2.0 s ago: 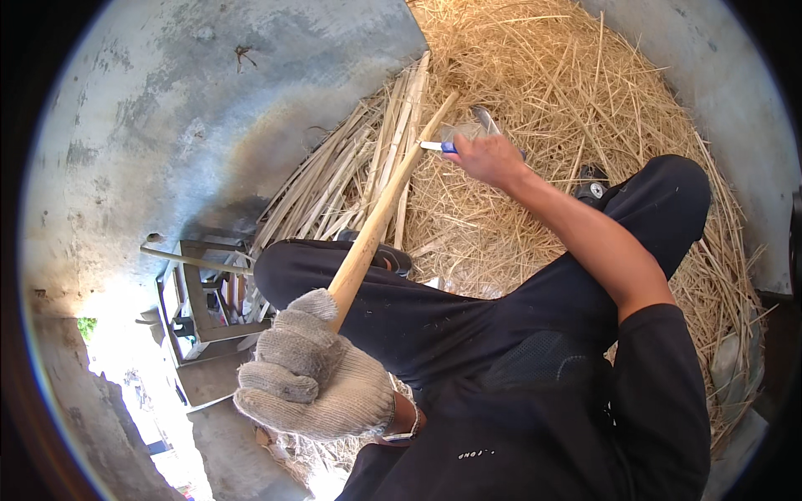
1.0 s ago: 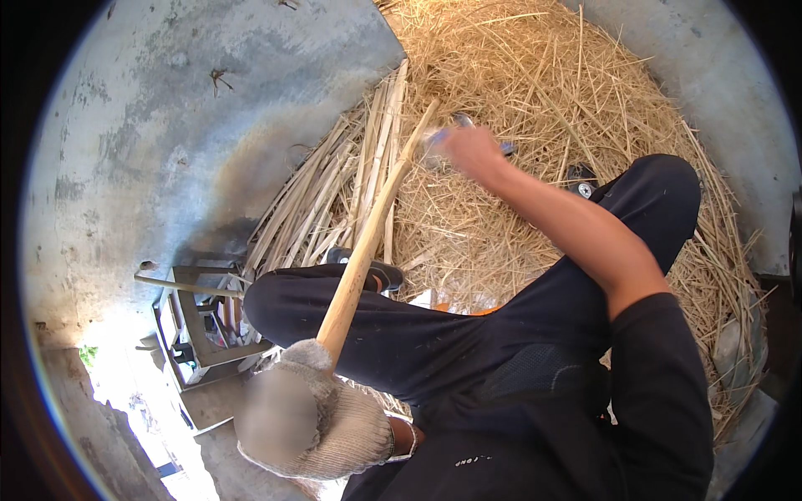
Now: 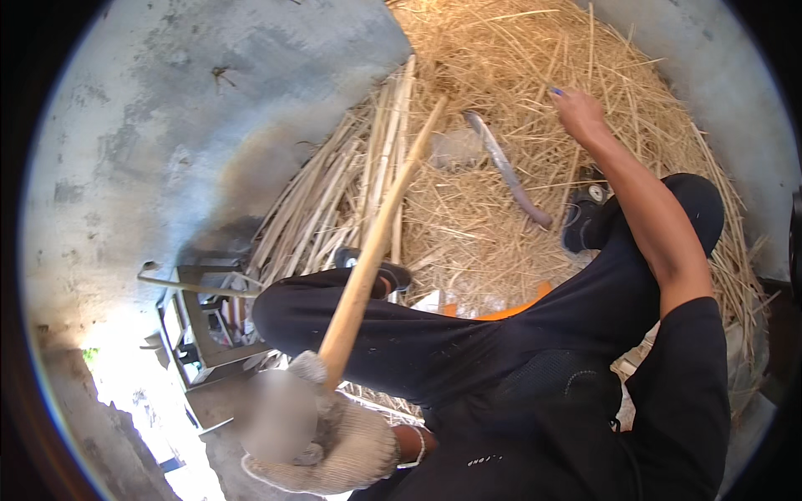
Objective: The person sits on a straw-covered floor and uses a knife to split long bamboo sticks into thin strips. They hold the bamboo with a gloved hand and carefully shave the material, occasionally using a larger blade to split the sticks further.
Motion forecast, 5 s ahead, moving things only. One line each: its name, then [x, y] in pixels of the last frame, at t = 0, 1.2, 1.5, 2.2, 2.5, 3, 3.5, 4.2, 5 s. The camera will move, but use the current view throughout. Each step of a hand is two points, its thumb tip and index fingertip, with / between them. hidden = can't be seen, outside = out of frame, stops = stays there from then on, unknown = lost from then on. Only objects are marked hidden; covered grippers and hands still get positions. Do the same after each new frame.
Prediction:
long bamboo stick: [375, 240] [367, 268] [361, 282] [355, 289] [356, 298] [342, 324] [352, 326] [340, 309] [339, 317]
blue-handled utility knife: [556, 93] [382, 292] [383, 290] [381, 393] [381, 411] [384, 352] [411, 284] [374, 342] [363, 329]
left hand: [273, 484]/[308, 437] [270, 479]/[311, 430] [261, 486]/[303, 438] [324, 481]/[320, 426] [328, 480]/[309, 423] [318, 464]/[274, 410] [285, 441]/[267, 405] [279, 425]/[273, 404] [278, 411]/[286, 409]
right hand: [550, 96]/[552, 96] [390, 310]/[418, 291] [391, 307]/[411, 287] [391, 430]/[418, 392] [391, 442]/[418, 413] [396, 375]/[420, 360] [413, 311]/[435, 299] [376, 366]/[402, 347] [367, 352]/[390, 330]

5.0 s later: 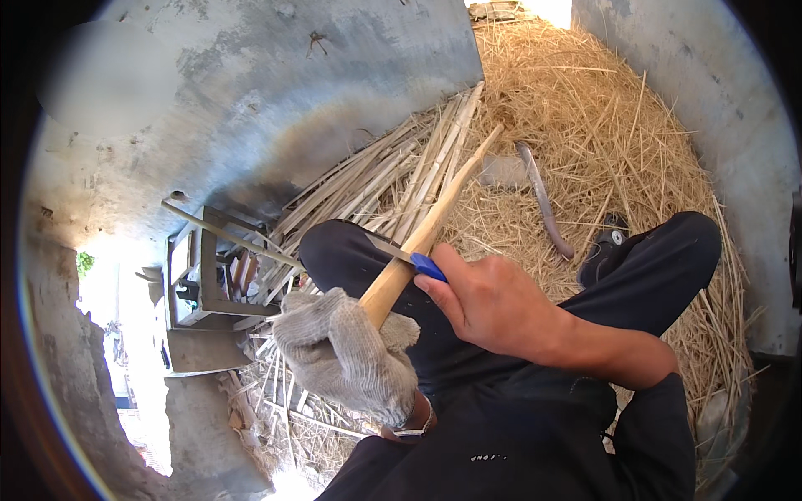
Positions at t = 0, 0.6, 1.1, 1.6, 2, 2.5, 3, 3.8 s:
long bamboo stick: [434, 220] [428, 214] [421, 218] [438, 214] [408, 220] [458, 214] [456, 221] [485, 201]
blue-handled utility knife: [424, 264] [444, 255] [456, 209] [430, 282] [423, 233] [454, 260] [524, 179] [512, 189]
left hand: [333, 303]/[338, 309] [347, 290]/[323, 293] [326, 288]/[315, 295] [354, 307]/[354, 311] [306, 296]/[310, 303] [399, 328]/[353, 315] [391, 338]/[364, 316] [457, 370]/[429, 370]
right hand: [423, 285]/[445, 273] [452, 273]/[467, 268] [457, 231]/[470, 231] [433, 303]/[458, 290] [423, 257]/[453, 242] [451, 280]/[475, 272] [523, 182]/[531, 198] [514, 186]/[530, 198]

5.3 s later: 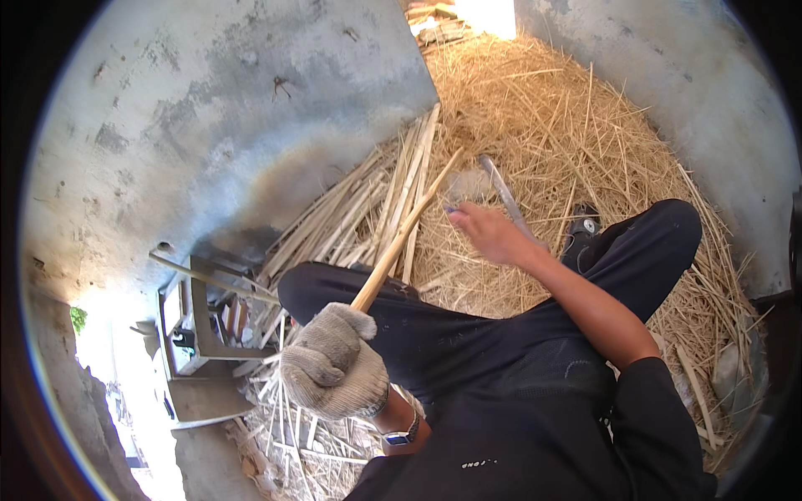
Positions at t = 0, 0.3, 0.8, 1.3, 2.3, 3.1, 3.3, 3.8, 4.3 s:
long bamboo stick: [403, 232] [415, 214] [415, 212] [429, 196] [425, 190] [394, 216] [394, 216] [414, 197] [423, 182]
blue-handled utility knife: [452, 210] [433, 238] [429, 230] [468, 214] [439, 216] [579, 167] [507, 163] [437, 196] [462, 181]
left hand: [293, 364]/[333, 381] [327, 373]/[362, 376] [332, 369]/[351, 369] [351, 339]/[378, 358] [302, 341]/[343, 352] [279, 303]/[275, 313] [237, 349]/[239, 337] [280, 314]/[309, 320] [270, 306]/[327, 325]
right hand: [453, 218]/[457, 218] [436, 248]/[449, 250] [431, 239]/[447, 235] [466, 221]/[477, 226] [441, 221]/[458, 226] [556, 174]/[555, 168] [503, 170]/[508, 177] [445, 196]/[462, 196] [460, 192]/[479, 188]

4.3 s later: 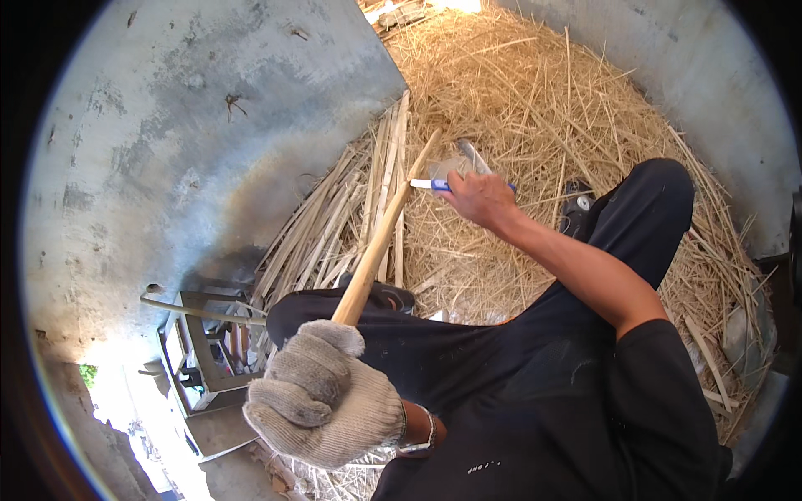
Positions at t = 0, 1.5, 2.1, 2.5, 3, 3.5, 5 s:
long bamboo stick: [386, 225] [401, 228] [395, 232] [337, 183] [264, 105] [269, 66] [320, 90]
blue-handled utility knife: [439, 185] [448, 200] [443, 163] [516, 262] stops
machete: [479, 163] [479, 163] [479, 163] [483, 185] [494, 177] [412, 47] [430, 126]
left hand: [246, 409]/[310, 412] [405, 401]/[363, 395] [269, 428]/[296, 419] [139, 307]/[206, 349] [114, 77]/[154, 128] unknown
right hand: [439, 196]/[459, 188] [432, 196]/[444, 210] [437, 169]/[454, 181] [497, 236]/[509, 221] [508, 200]/[516, 199] [484, 158]/[480, 163] [450, 179]/[469, 185]

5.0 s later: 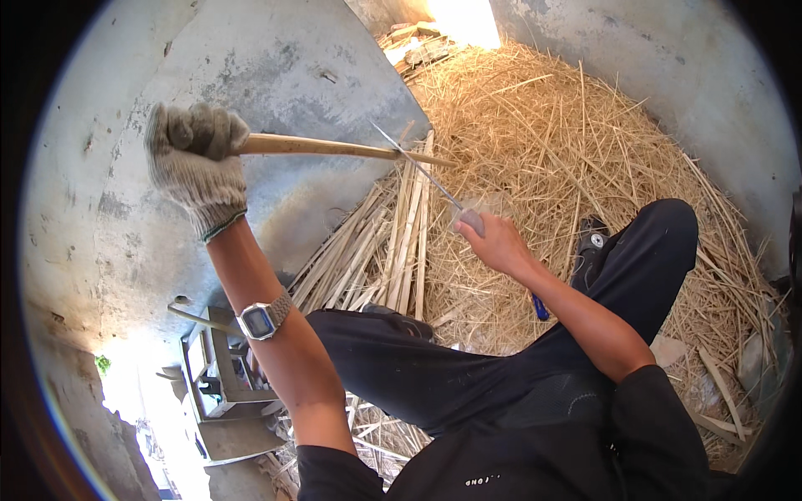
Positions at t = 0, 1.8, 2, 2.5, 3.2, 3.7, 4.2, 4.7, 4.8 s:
long bamboo stick: [338, 148] [326, 180] [330, 170] [342, 165] [363, 143] [367, 147] [382, 135] stops
machete: [432, 179] [399, 178] [432, 182] [404, 164] [452, 176] [444, 172] [459, 173] [450, 176] [451, 178]
left hand: [164, 106]/[175, 150] [154, 179]/[172, 208] [159, 160]/[177, 201] [162, 149]/[176, 192] [189, 69]/[198, 125] [192, 84]/[201, 137] [217, 42]/[216, 106] [214, 58]/[212, 112] [209, 66]/[207, 120]
right hand: [461, 220]/[480, 225] [432, 223]/[446, 224] [447, 223]/[461, 226] [440, 215]/[454, 229] [471, 201]/[479, 220] [464, 192]/[477, 234] [475, 197]/[487, 236] [469, 207]/[472, 222] [469, 210]/[472, 223]

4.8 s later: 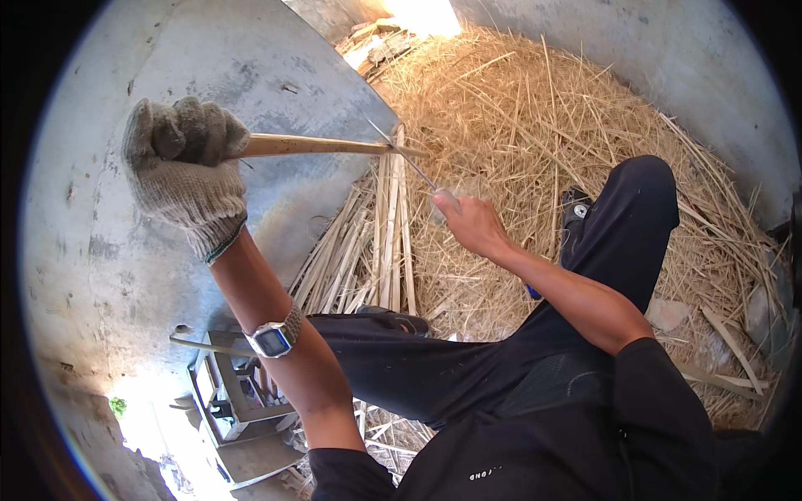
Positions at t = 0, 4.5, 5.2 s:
machete: [417, 170] [464, 210] [483, 203]
right hand: [439, 200]/[446, 213] [471, 227]/[484, 249] [498, 225]/[508, 220]

